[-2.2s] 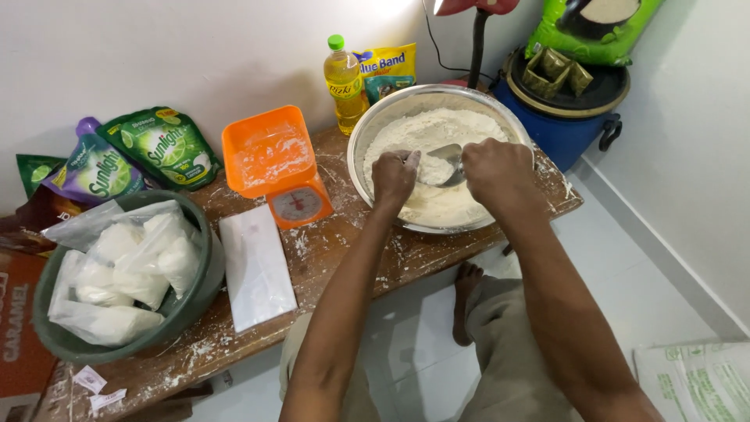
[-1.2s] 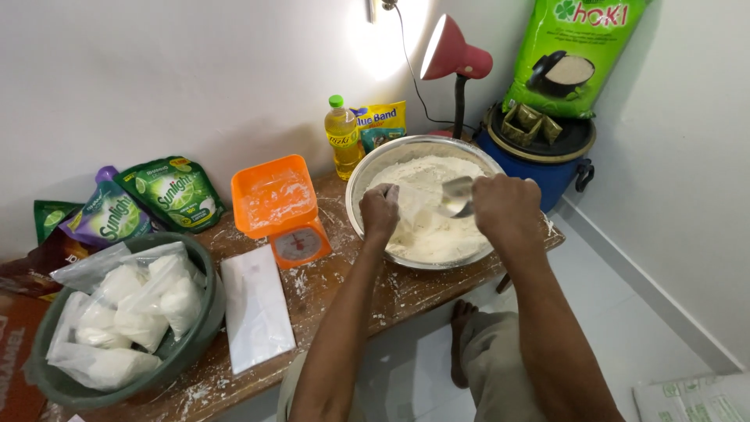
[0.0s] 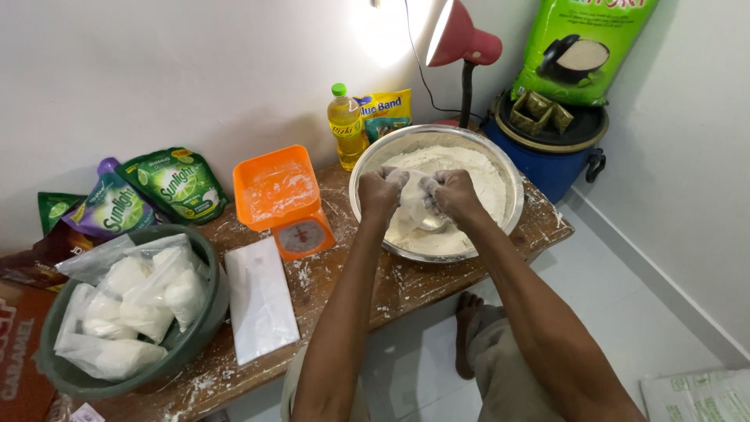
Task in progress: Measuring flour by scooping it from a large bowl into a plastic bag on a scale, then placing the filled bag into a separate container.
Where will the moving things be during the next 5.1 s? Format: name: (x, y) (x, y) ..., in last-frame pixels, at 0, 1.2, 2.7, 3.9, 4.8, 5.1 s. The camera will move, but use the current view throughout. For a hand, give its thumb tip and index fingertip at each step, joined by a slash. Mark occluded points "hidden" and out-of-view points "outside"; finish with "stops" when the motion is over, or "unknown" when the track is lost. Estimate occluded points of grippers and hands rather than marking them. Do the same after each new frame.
clear plastic bag of flour: (416, 199) (411, 183) (387, 173) (266, 156) (269, 171) (269, 172)
left hand: (406, 174)/(401, 173) (401, 151)/(404, 155) (377, 137)/(381, 142) (225, 114)/(237, 117) (216, 128)/(246, 162) (192, 146)/(225, 161)
right hand: (422, 179)/(422, 192) (419, 187)/(420, 188) (406, 152)/(405, 170) (280, 123)/(276, 136) (274, 136)/(291, 167) (287, 143)/(300, 175)

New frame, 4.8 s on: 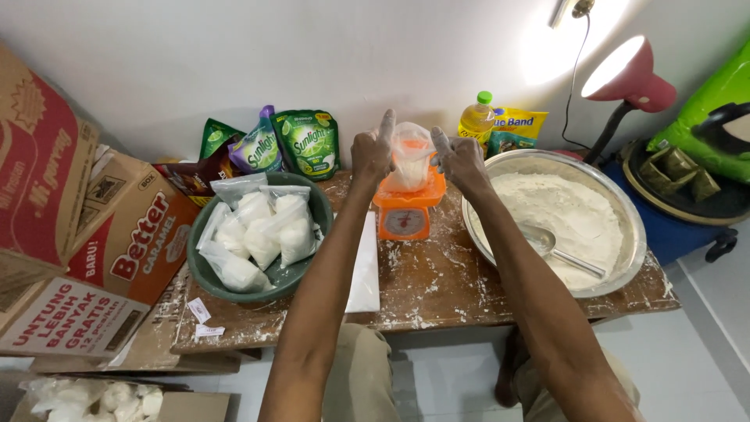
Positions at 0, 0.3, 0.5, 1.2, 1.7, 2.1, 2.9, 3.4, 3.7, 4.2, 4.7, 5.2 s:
clear plastic bag of flour: (410, 157) (410, 158) (410, 158) (410, 158) (410, 158) (410, 158) (411, 160) (424, 147) (460, 149) (519, 184) (542, 229) (529, 217)
left hand: (395, 111)/(398, 144) (370, 121)/(383, 140) (350, 150)/(373, 165) (337, 190)/(354, 202) (337, 194)/(352, 202) (372, 157)/(370, 171) (400, 138)/(402, 145) (405, 122)/(412, 128) (445, 122)/(450, 129) (507, 155)/(506, 166) (544, 195)/(538, 202) (527, 185)/(525, 199)
right hand: (430, 129)/(431, 159) (441, 139)/(438, 169) (451, 168)/(453, 189) (474, 187)/(475, 202) (478, 186)/(474, 196) (464, 160)/(459, 170) (425, 148)/(419, 163) (440, 133)/(433, 147) (482, 133)/(473, 148) (546, 165)/(536, 185) (568, 204)/(559, 221) (558, 255)/(560, 253)

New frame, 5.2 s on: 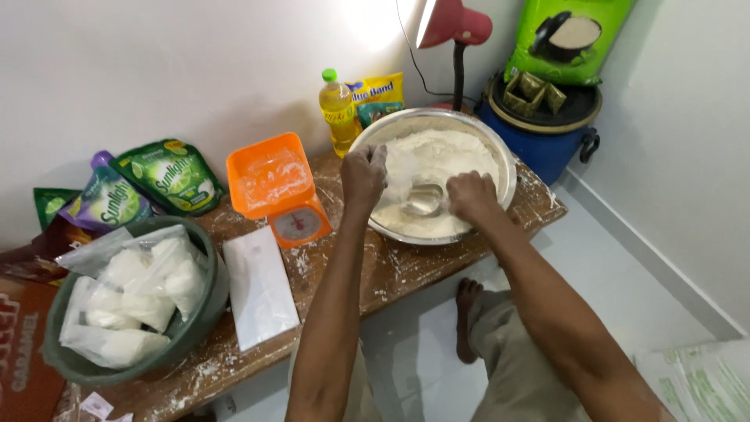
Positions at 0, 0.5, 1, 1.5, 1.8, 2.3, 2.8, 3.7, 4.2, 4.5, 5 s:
metal flour scoop: (428, 199) (429, 196) (436, 180) (426, 176) (439, 170) (455, 156) (432, 166) (420, 177) (431, 169) (425, 171) (435, 162)
left hand: (383, 148)/(388, 162) (374, 147)/(378, 161) (374, 151)/(379, 163) (376, 154)/(380, 166) (377, 154)/(381, 166) (382, 156)/(385, 169) (388, 158)/(391, 168) stops
right hand: (451, 204)/(454, 202) (451, 199)/(454, 202) (460, 193)/(463, 193) (450, 193)/(450, 188) (465, 190)/(465, 181) (479, 178)/(487, 170) (460, 189)/(462, 177) (457, 190)/(454, 187) (472, 185)/(467, 184) (468, 183)/(461, 180) (476, 174)/(470, 178)

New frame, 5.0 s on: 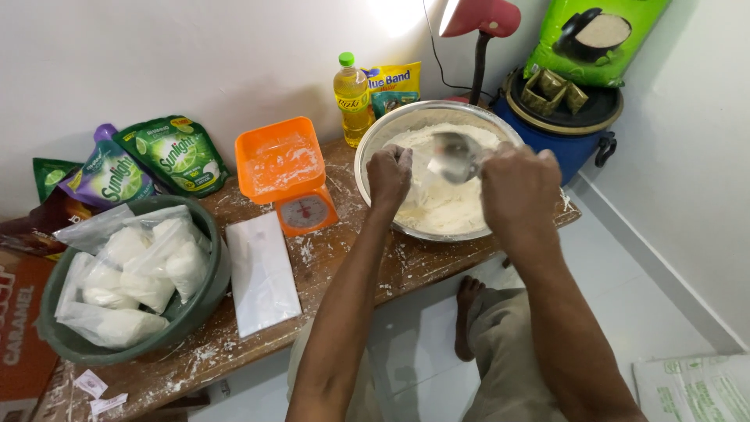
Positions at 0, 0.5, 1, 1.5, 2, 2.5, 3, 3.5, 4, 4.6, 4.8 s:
metal flour scoop: (456, 157) (450, 190) (446, 197) (433, 197) stops
clear plastic bag of flour: (422, 178) (421, 177) (424, 175) (432, 174) (425, 176) (401, 144) (293, 100) (251, 126) (264, 143) stops
left hand: (410, 152)/(412, 160) (410, 151)/(411, 159) (413, 145)/(416, 155) (426, 144)/(428, 150) (407, 151)/(408, 153) (384, 107)/(387, 116) (256, 50)/(265, 62) (219, 89)/(229, 97) (245, 113)/(247, 121) (215, 91)/(231, 121) (192, 94)/(221, 127)
right hand: (498, 172)/(492, 176) (479, 191)/(477, 194) (476, 193)/(474, 196) (437, 170)/(447, 169) (434, 150)/(437, 168) (420, 119)/(417, 141) (314, 63)/(319, 86) (272, 100)/(273, 119) (278, 124)/(285, 140) (268, 101)/(291, 137) (275, 107)/(296, 137)

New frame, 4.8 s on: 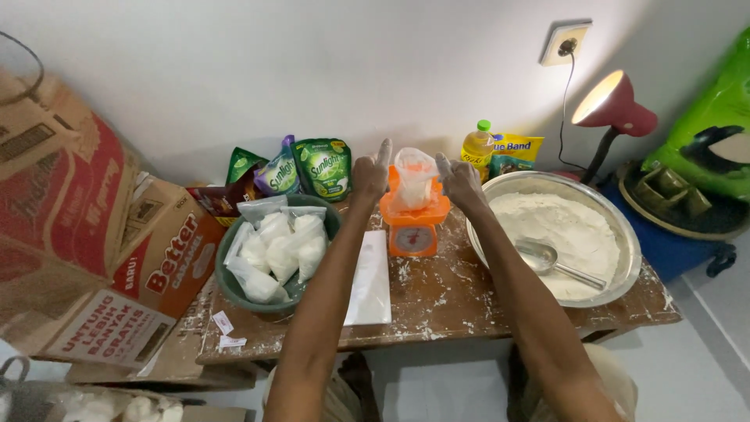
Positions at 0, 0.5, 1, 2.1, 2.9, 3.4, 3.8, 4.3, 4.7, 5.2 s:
clear plastic bag of flour: (412, 179) (412, 179) (412, 179) (427, 166) (512, 201) (522, 233) (533, 239) (527, 241) (529, 239) (523, 233)
left hand: (394, 139)/(392, 162) (380, 140)/(387, 166) (394, 146)/(394, 169) (413, 137)/(415, 139) (501, 170)/(494, 179) (513, 215)/(502, 215) (531, 214)/(521, 220) (528, 215)/(522, 224) (525, 212)/(519, 223) (521, 209)/(517, 219)
right hand: (433, 155)/(437, 180) (443, 156)/(447, 174) (441, 156)/(445, 170) (445, 150)/(439, 161) (531, 180)/(524, 193) (536, 213)/(530, 226) (542, 220)/(540, 233) (542, 231)/(539, 234) (567, 260)/(570, 262) (561, 260)/(559, 267)

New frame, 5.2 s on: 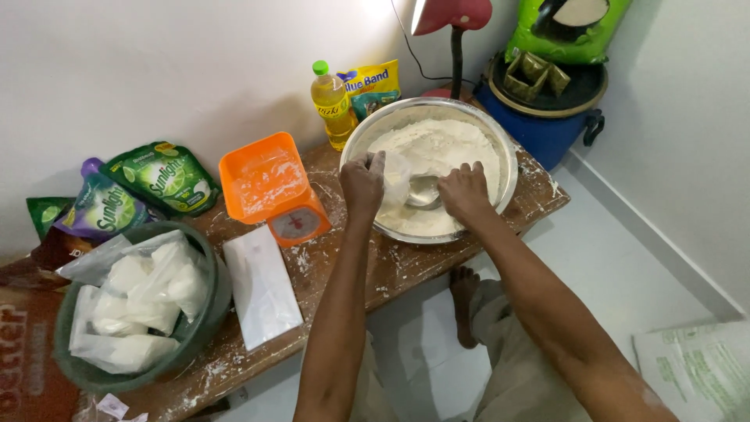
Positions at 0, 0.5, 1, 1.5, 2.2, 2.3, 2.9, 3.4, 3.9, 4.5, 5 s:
metal flour scoop: (424, 191) (412, 185) (428, 176) (456, 170) (437, 180) (435, 183) (413, 181) (433, 168) (455, 179) (428, 195) (422, 194)
clear plastic bag of flour: (395, 179) (392, 181) (396, 180) (404, 184) (407, 193) (409, 195) (410, 191) (411, 187) (410, 182) (401, 175) (400, 176)
left hand: (383, 154)/(385, 166) (381, 156)/(382, 166) (382, 151)/(383, 163) (391, 160)/(392, 169) (401, 162)/(404, 164) (403, 164)/(406, 166) (404, 167)/(407, 170) (399, 167)/(403, 170) (391, 159)/(394, 164) (388, 151)/(392, 156) (389, 149)/(392, 153)
right hand: (447, 189)/(449, 197) (432, 186)/(433, 190) (457, 180)/(456, 183) (491, 181)/(487, 186) (470, 189)/(482, 200) (472, 188)/(479, 203) (442, 169)/(445, 180) (473, 160)/(474, 174) (489, 175)/(485, 179) (458, 191)/(455, 196) (443, 200)/(446, 201)

